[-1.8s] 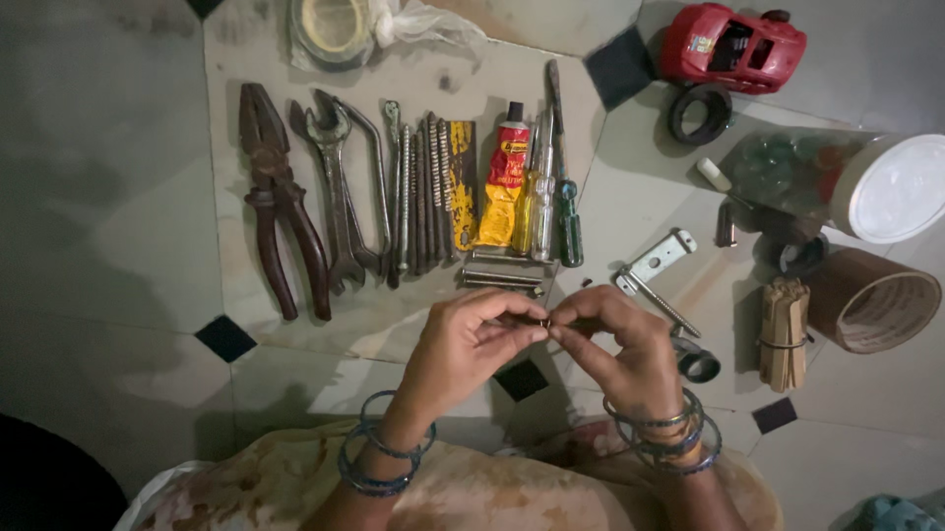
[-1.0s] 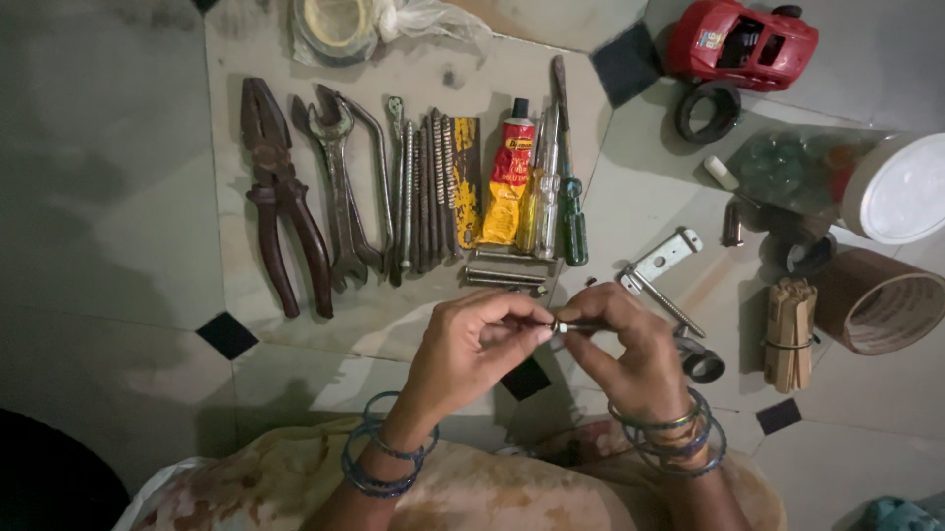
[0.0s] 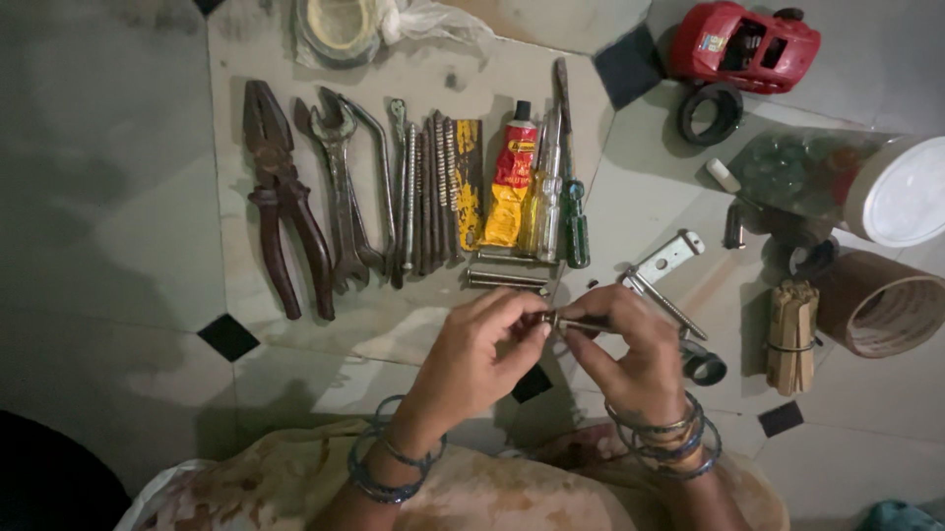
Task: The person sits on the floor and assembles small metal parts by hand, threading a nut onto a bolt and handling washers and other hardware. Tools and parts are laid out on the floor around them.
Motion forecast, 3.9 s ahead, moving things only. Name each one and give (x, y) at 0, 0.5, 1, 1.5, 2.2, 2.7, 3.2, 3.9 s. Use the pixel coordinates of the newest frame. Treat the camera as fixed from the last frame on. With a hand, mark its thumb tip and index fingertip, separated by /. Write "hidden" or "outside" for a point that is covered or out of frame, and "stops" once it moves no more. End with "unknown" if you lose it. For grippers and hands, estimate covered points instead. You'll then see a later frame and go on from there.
steel bolt: (576, 324) (561, 321) (559, 321) (558, 322) (560, 321) (562, 310) (551, 301) (535, 299)
small steel nut: (555, 320) (554, 319) (554, 320) (555, 322) (554, 321) (544, 307) (542, 299) (542, 299)
left hand: (545, 334)/(545, 314) (534, 325)/(534, 309) (542, 328)/(539, 320) (542, 327)/(540, 319) (541, 323)/(536, 320) (522, 305)/(519, 299) (513, 299)/(510, 293) (509, 295)/(509, 292)
right hand: (572, 333)/(572, 310) (567, 333)/(573, 316) (575, 339)/(571, 323) (575, 335)/(573, 324) (571, 331)/(560, 313) (595, 337)/(560, 309) (585, 324)/(559, 289) (589, 336)/(553, 302)

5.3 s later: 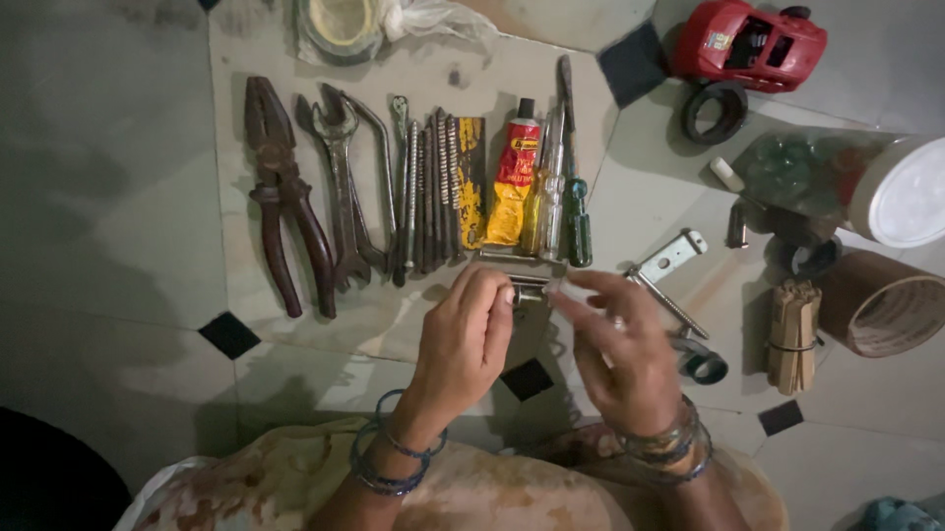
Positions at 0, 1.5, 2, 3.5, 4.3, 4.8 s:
steel bolt: (532, 296) (527, 290) (526, 291) (569, 316) (557, 319) (556, 312)
small steel nut: (545, 295) (550, 293) (548, 292) hidden (566, 319) (570, 313)
left hand: (506, 292)/(505, 291) (495, 284)/(495, 281) (496, 283)/(496, 282) (555, 348)/(551, 292) (543, 321)/(534, 307) (541, 318)/(529, 308)
right hand: (591, 329)/(565, 302) (585, 329)/(558, 322) (587, 320)/(565, 298) (579, 331)/(571, 309) (578, 323)/(568, 301) (594, 322)/(582, 320)

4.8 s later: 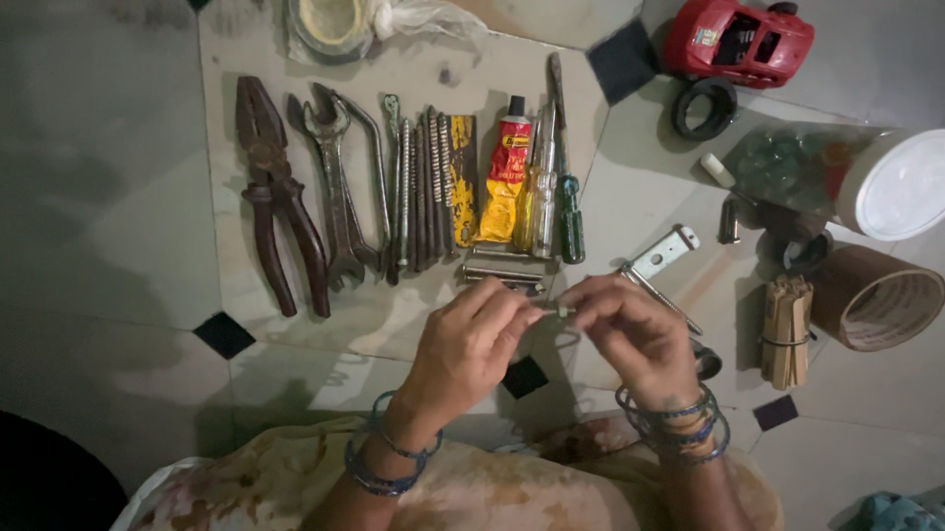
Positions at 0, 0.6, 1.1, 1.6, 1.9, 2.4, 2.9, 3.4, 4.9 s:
left hand: (535, 317)/(523, 307) (536, 313)/(516, 312) (539, 339)/(526, 303) (539, 324)/(526, 308) (538, 324)/(525, 308) (534, 320)/(528, 306) (539, 339)/(525, 305) (531, 317)/(519, 310) (520, 308)/(523, 283)
right hand: (587, 320)/(576, 319) (563, 332)/(565, 315) (569, 324)/(569, 306) (570, 322)/(569, 305) (572, 321)/(571, 304) (574, 321)/(572, 304) (577, 323)/(573, 304) (577, 322)/(574, 302) (581, 311)/(579, 292)

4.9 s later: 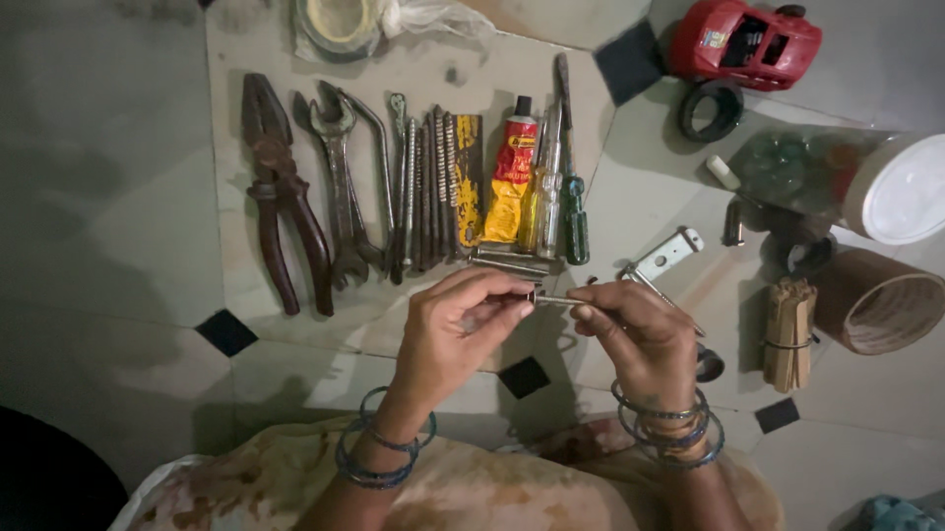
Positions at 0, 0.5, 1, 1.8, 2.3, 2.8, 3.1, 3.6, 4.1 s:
steel bolt: (555, 299) (545, 310) (544, 325) (520, 285) (523, 275) (538, 314) stops
long silver screw: (666, 299) (666, 299) (666, 299) (666, 299) (609, 360) (561, 412) (575, 383) (474, 289) (487, 241)
left hand: (522, 308)/(525, 284) (534, 318)/(540, 299) (536, 333)/(536, 315) (515, 288)/(517, 272) (507, 309)/(516, 287) (547, 416)/(557, 394) (528, 378)/(526, 364) (482, 314)/(480, 307) (489, 263)/(471, 252)
right hand: (583, 312)/(581, 293) (559, 334)/(563, 289) (559, 349)/(558, 319) (672, 286)/(677, 271) (691, 285)/(707, 270) (573, 373)/(565, 352) (610, 309)/(598, 290) (583, 326)/(580, 312) (594, 333)/(595, 322)

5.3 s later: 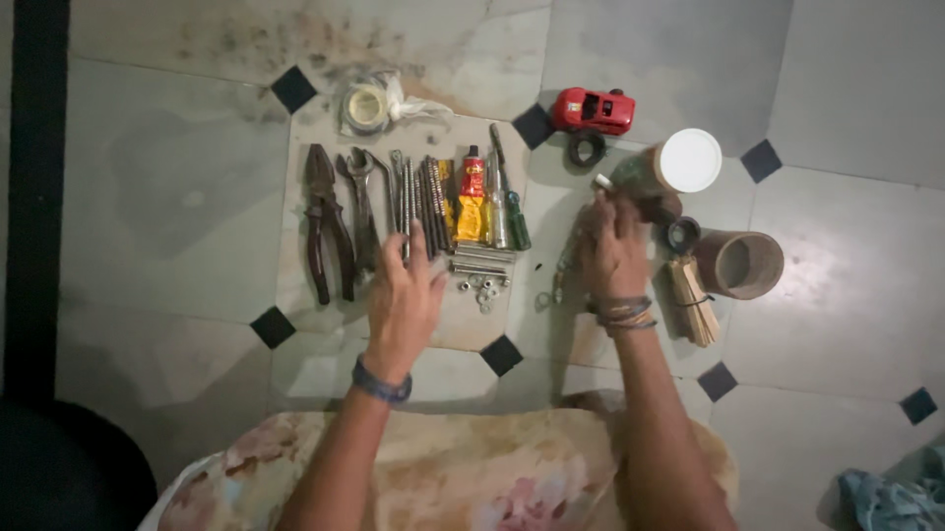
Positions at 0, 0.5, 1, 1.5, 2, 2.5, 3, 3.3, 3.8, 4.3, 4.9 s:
small white chalk-like piece: (604, 183) (587, 192) (534, 237) (451, 269) (403, 250) (408, 252) (417, 247) (418, 238) (413, 235) (412, 236) (401, 241)
metal plate with holes: hidden hidden hidden (546, 246) (533, 249) (540, 234) (531, 211) (519, 184) (503, 190) stops
black rubber ring: (586, 149) (586, 149) (586, 149) (586, 149) (586, 149) (586, 149) (586, 149) (586, 149) (586, 149) (559, 200) (546, 209)
red toy car: (594, 111) (594, 111) (594, 111) (594, 111) (594, 111) (594, 111) (594, 111) (594, 111) (594, 111) (594, 111) (564, 118)
left hand: (451, 270)/(416, 214) (471, 312)/(472, 283) (486, 291)/(493, 270) (453, 284)/(461, 267) (415, 268)/(418, 252) (421, 268)/(425, 253) (425, 272)/(429, 259) (424, 266)/(428, 251) (425, 264)/(427, 255) (425, 264)/(425, 251) (419, 265)/(418, 249)
right hand: (588, 238)/(600, 195) (592, 231)/(597, 198) (540, 277)/(543, 252) (565, 269)/(568, 253) (541, 280)/(560, 265) (555, 264)/(567, 252) (558, 235)/(558, 212) (546, 251)/(534, 207) (563, 213)/(576, 162) (554, 222)/(553, 205) (582, 134)/(582, 88)

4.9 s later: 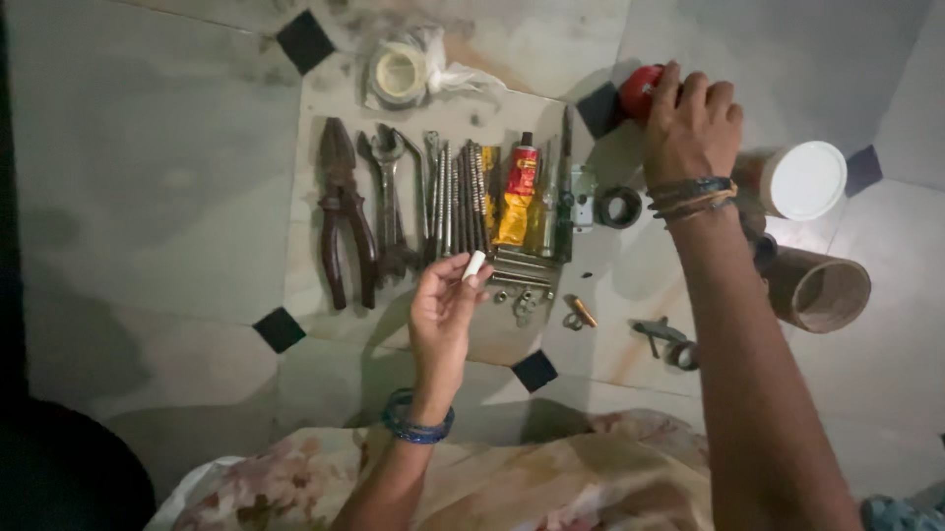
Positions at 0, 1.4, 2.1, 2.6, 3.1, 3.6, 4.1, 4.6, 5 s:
small white chalk-like piece: (474, 265) (509, 276) (528, 300) (525, 297) (522, 295) (637, 233) (612, 212) stops
red toy car: (650, 91) (534, 68) stops
small orange battery: (582, 311) (580, 305) (627, 221) (588, 226) (577, 233) stops
left hand: (472, 269)/(470, 248) (503, 281)/(508, 262) (531, 302)/(536, 285) (527, 300)/(531, 284) (520, 298)/(519, 286) (538, 311)/(533, 284) (513, 327)/(529, 302) (531, 316)/(526, 297) (532, 313)/(527, 296)
right hand: (667, 113)/(681, 56) (590, 316)/(604, 303) (628, 240)/(639, 230) (604, 250)/(616, 221) (587, 258)/(589, 241) (635, 244)/(645, 222) (713, 252)/(756, 213) (669, 250)/(708, 217) (690, 256)/(686, 222)

